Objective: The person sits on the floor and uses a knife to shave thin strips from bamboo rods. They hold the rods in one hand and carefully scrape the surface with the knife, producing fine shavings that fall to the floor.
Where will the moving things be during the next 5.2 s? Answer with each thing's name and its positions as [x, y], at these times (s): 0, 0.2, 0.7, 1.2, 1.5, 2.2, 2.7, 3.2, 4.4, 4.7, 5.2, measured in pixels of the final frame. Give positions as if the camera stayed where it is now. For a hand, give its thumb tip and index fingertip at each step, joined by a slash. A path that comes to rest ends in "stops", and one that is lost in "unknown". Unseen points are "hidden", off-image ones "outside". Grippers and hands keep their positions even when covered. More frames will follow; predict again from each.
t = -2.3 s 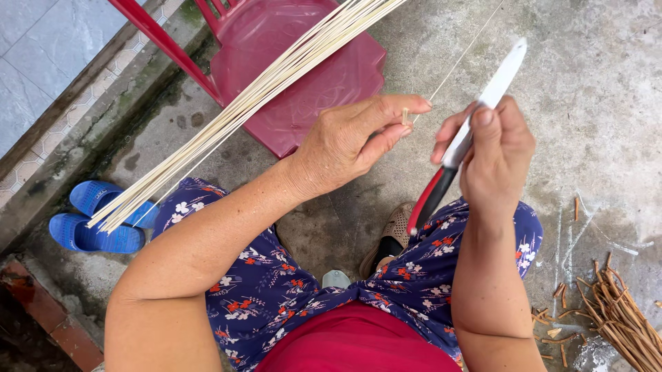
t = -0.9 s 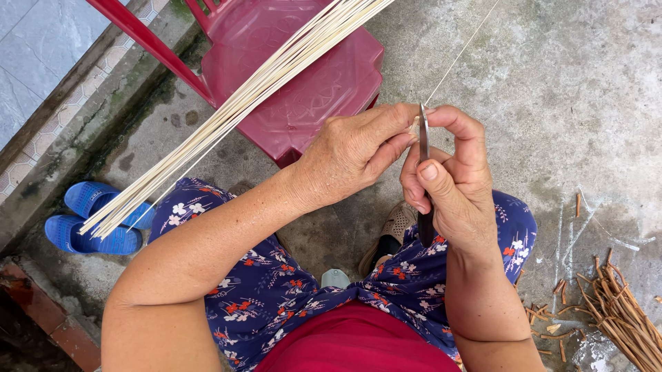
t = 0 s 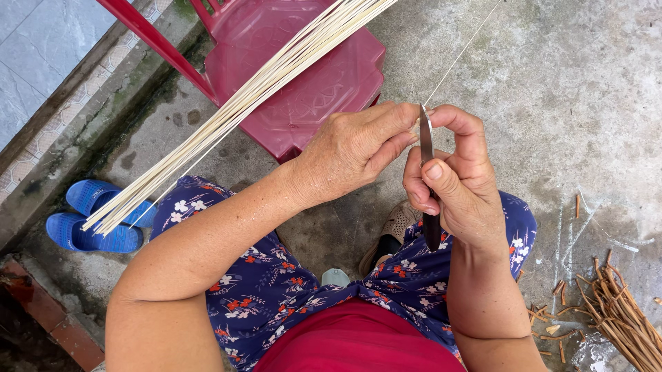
knife with black and red handle: [428, 176] [431, 176] [437, 174] [435, 170] [431, 166] [416, 148] [503, 127] [416, 133] [414, 134] [444, 129] [428, 130]
thin pale bamboo strip: [440, 83] [438, 83] [437, 81] [433, 77] [451, 79] [502, 78] [501, 90] [455, 77] [414, 95] [408, 103] [400, 105]
left hand: [410, 138]/[419, 115] [412, 138]/[418, 115] [414, 138]/[422, 118] [418, 135]/[428, 115] [399, 123]/[412, 88] [379, 128]/[366, 125] [309, 146]/[305, 137] [359, 144]/[376, 122] [358, 134]/[376, 108] [334, 140]/[353, 117] [339, 164]/[355, 116]
right hand: [434, 163]/[432, 119] [437, 161]/[434, 119] [443, 161]/[439, 121] [438, 151]/[439, 113] [419, 143]/[429, 106] [389, 148]/[420, 111] [493, 101]/[517, 84] [391, 126]/[413, 99] [388, 122]/[409, 92] [432, 107]/[457, 76] [410, 116]/[435, 84]

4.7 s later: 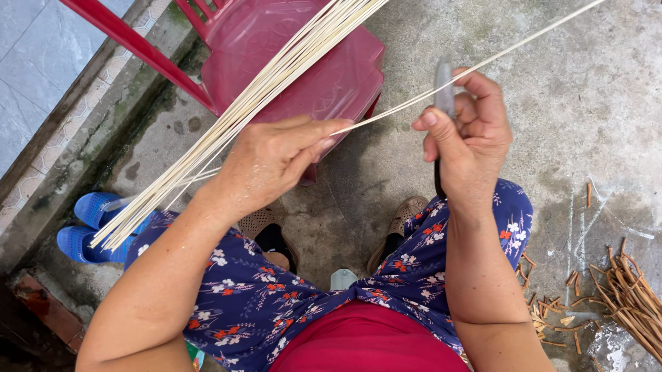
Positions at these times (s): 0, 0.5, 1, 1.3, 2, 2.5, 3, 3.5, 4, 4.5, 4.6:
knife with black and red handle: [443, 129] [426, 131] [411, 142] [429, 135] [398, 142] [411, 144] [428, 135] [405, 145] [432, 133] [418, 140] [412, 139]
thin pale bamboo strip: [403, 106] [395, 109] [383, 131] [377, 134] [371, 128] [367, 136] [352, 137] [360, 138] [344, 138] [351, 135] [350, 138]
thin pale bamboo strip: hidden [354, 135] [375, 139] [366, 143] [366, 134] [362, 143] [352, 145] [362, 141] [347, 141] [354, 147] [356, 148]
left hand: [331, 146]/[349, 123] [337, 170]/[351, 122] [352, 152]/[366, 153] [330, 159]/[342, 161] [351, 141]/[363, 144] [333, 156]/[343, 160] [321, 153]/[332, 144] [342, 148]/[352, 156] [312, 153]/[321, 159] [327, 148]/[345, 149] [332, 150]/[345, 153]
right hand: [429, 108]/[453, 76] [408, 117]/[431, 85] [395, 136]/[415, 93] [418, 124]/[439, 88] [378, 141]/[399, 95] [399, 138]/[417, 97] [417, 125]/[439, 93] [392, 138]/[409, 99] [425, 118]/[443, 87] [405, 124]/[428, 90] [402, 128]/[423, 93]

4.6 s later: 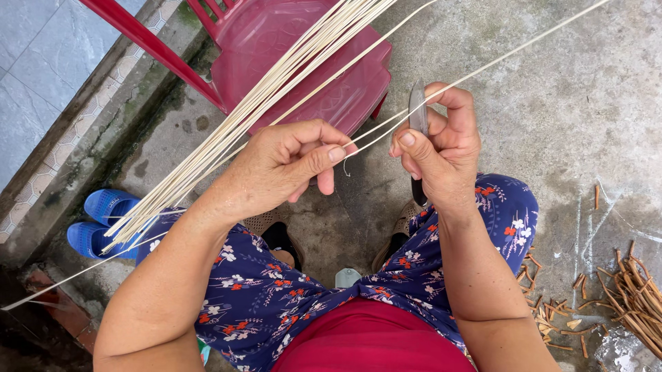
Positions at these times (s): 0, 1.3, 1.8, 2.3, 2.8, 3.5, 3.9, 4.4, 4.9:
knife with black and red handle: [418, 141] [474, 118] [531, 108] [450, 126] [410, 126] [542, 118] [407, 137] [572, 116] [472, 121]
thin pale bamboo strip: [357, 138] [336, 140] [319, 125] [296, 106] [337, 106] [290, 85] [348, 99] [237, 62] [253, 91]
thin pale bamboo strip: [362, 149] [339, 148] [322, 131] [324, 103] [358, 112] [357, 53] [402, 97] [518, 86] [453, 116]
left hand: [339, 150]/[352, 153] [296, 158]/[305, 163] [266, 146]/[278, 148] [286, 119]/[290, 118] [330, 117]/[331, 117] [276, 78]/[277, 80] [346, 105]/[345, 106] [242, 66]/[244, 64] [292, 74]/[293, 67]
right hand: [408, 129]/[429, 95] [475, 97]/[486, 76] [541, 71]/[548, 58] [449, 86]/[443, 74] [384, 97]/[380, 92] [584, 73]/[564, 49] [386, 103]/[380, 95] [608, 41]/[597, 50] [477, 50]/[461, 57]

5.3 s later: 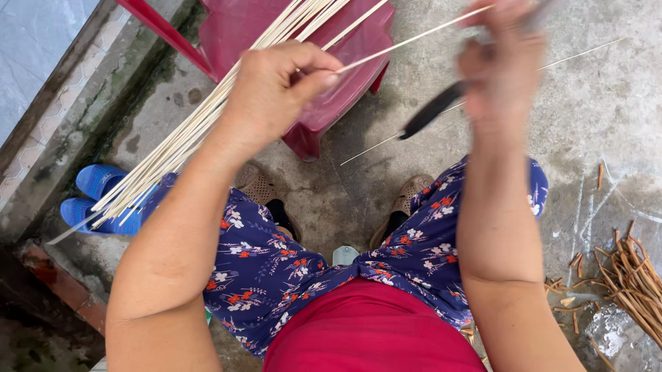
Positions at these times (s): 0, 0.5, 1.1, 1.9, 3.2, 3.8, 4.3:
knife with black and red handle: [481, 70] [494, 59] [512, 44] [510, 45] [446, 81] [392, 125] [391, 126]
thin pale bamboo strip: [346, 68] [374, 1] [467, 27] [453, 41] [363, 8] [389, 1] [371, 13]
left hand: [331, 82]/[332, 74] [238, 50]/[245, 49] [331, 90]/[340, 90] [364, 99]/[361, 86] [365, 72]/[372, 47] [367, 75]/[367, 41] [370, 84]/[374, 38]

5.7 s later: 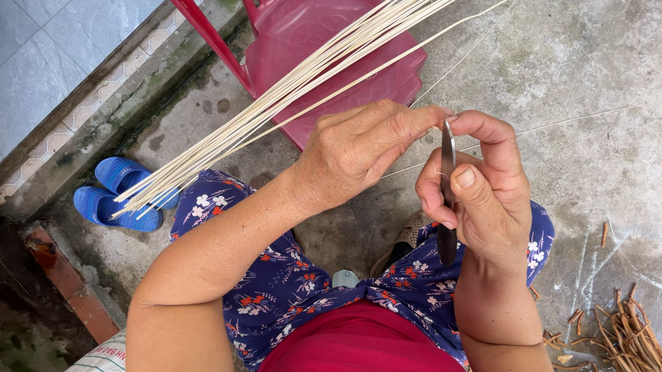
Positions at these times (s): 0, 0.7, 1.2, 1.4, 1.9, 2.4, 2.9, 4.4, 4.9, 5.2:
knife with black and red handle: [448, 190] [444, 192] [440, 192] [440, 193] [439, 189] [446, 185] [432, 189] [461, 155] [512, 139] [561, 142]
thin pale bamboo strip: [440, 81] [438, 80] [452, 87] [439, 83] [436, 83] [445, 82] [432, 107] [506, 88] [469, 95] [390, 69]
left hand: [421, 136]/[441, 109] [422, 139]/[445, 108] [428, 142]/[443, 114] [431, 138]/[443, 109] [432, 135]/[442, 108] [430, 135]/[436, 113] [417, 128]/[417, 102] [362, 116]/[376, 90] [277, 124]/[282, 117] [161, 96]/[165, 91]
right hand: [469, 168]/[455, 129] [463, 170]/[454, 132] [461, 167]/[451, 132] [460, 168]/[450, 134] [458, 164]/[454, 132] [466, 151]/[459, 126] [436, 148]/[441, 124] [457, 122]/[464, 91] [529, 96]/[539, 73] [605, 95]/[614, 74]

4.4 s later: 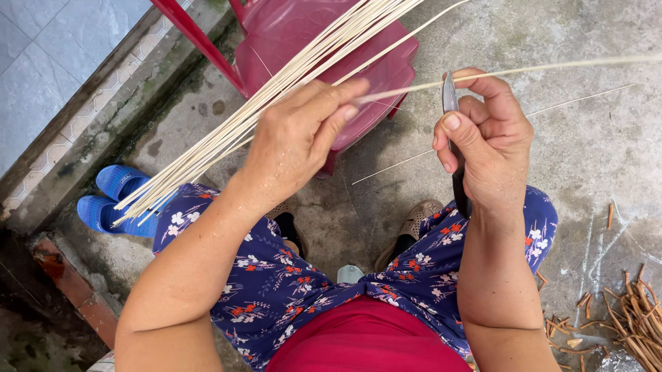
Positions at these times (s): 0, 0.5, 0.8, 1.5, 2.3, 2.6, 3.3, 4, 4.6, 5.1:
knife with black and red handle: [455, 145] [508, 125] [558, 125] [546, 143] [621, 209] [606, 194] [510, 162] [572, 172] [596, 159] [467, 147]
thin pale bamboo strip: [496, 73] [461, 83] [382, 61] [393, 154] [383, 157] [430, 130] [498, 113] [493, 130] [499, 116] [499, 116]
left hand: [353, 111]/[365, 84] [269, 124]/[274, 116] [154, 102]/[158, 97] [339, 177]/[347, 163] [353, 158]/[352, 157] [407, 147]/[411, 145] [452, 133]/[458, 130] [452, 139]/[452, 138] [415, 110]/[421, 104] [308, 104]/[297, 87]
right hand: [449, 111]/[455, 79] [522, 81]/[532, 57] [601, 74]/[609, 52] [610, 87]/[596, 101] outside outside [510, 115]/[525, 85] [620, 126]/[645, 108] [635, 122]/[633, 105] [468, 111]/[468, 89]

